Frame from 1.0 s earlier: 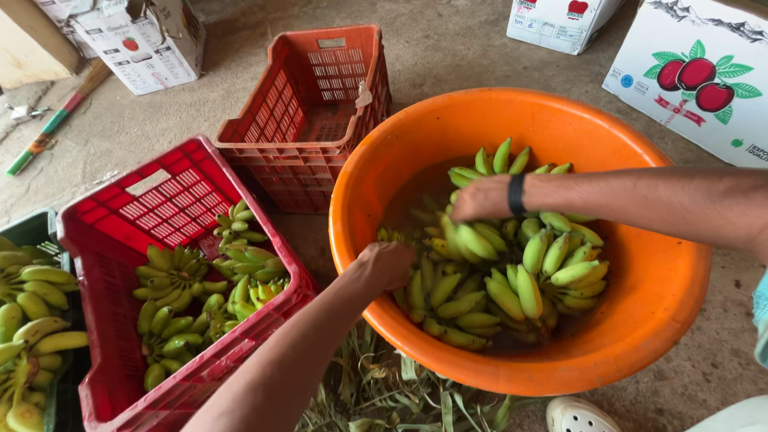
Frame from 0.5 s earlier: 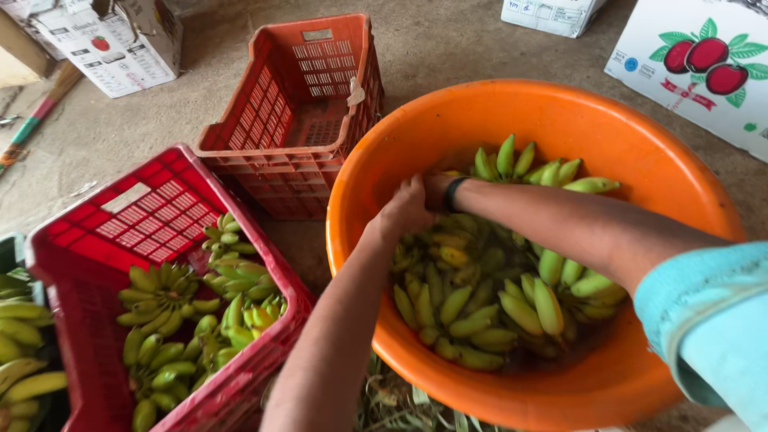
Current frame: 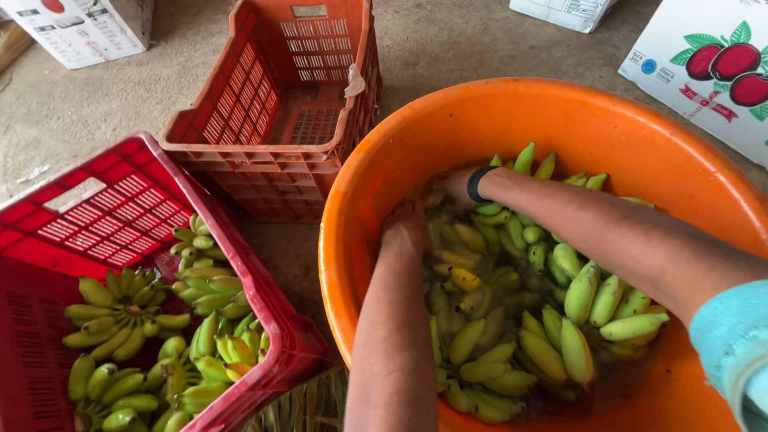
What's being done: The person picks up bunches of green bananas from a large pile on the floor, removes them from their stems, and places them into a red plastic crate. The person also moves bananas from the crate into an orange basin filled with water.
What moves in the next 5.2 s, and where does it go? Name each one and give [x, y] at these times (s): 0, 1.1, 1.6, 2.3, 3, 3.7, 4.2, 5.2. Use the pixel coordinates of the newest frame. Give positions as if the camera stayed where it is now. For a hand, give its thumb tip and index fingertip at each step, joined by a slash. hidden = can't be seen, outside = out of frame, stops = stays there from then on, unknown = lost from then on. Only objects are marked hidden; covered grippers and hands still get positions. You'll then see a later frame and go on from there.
bunch of plump yellow-green bananas: [439, 210] [437, 186] [424, 180] [358, 178] [136, 324] [112, 363] stops
bunch of small green bananas: [509, 182] [509, 182] [509, 182] [509, 182] [498, 204] [447, 202] [441, 223] [449, 219]
left hand: [433, 248]/[417, 194] [448, 217]/[411, 169] [420, 224]/[391, 151] [360, 226]/[310, 164] [145, 336]/[130, 320] [385, 196]/[378, 160] [430, 241]/[418, 200] [431, 230]/[431, 197]
right hand: [445, 221]/[426, 197] [459, 184]/[425, 163] [444, 204]/[411, 157] [456, 205]/[454, 205] [520, 218]/[513, 200] [452, 179]/[437, 181] [454, 238]/[430, 196] [461, 238]/[435, 198]

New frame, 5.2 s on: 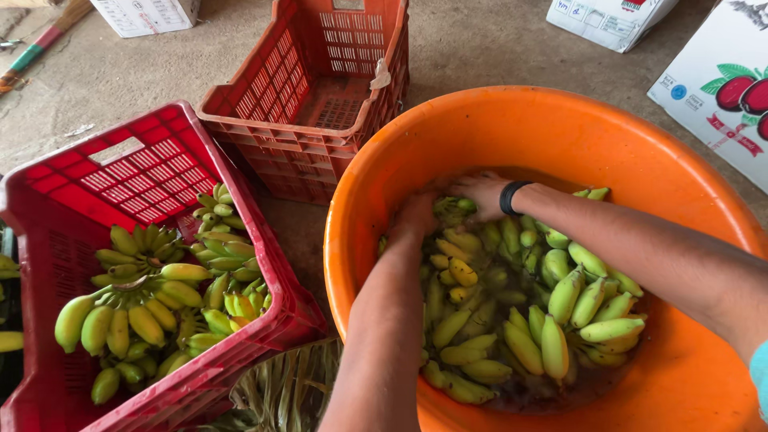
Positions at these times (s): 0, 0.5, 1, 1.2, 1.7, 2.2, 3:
bunch of small green bananas: [454, 214] [423, 174] [344, 182] [249, 194] [189, 260] stops
left hand: [435, 222]/[438, 190] [430, 188]/[410, 163] [338, 185]/[332, 169] [236, 208]/[220, 182] [119, 240]/[115, 247] [356, 216]/[368, 199] [523, 210]/[532, 210]
right hand: [463, 232]/[442, 191] [491, 176]/[480, 140] [480, 234]/[473, 206] [474, 241]/[474, 214] [470, 279]/[466, 261] [472, 284]/[465, 273] [588, 248]/[588, 235]

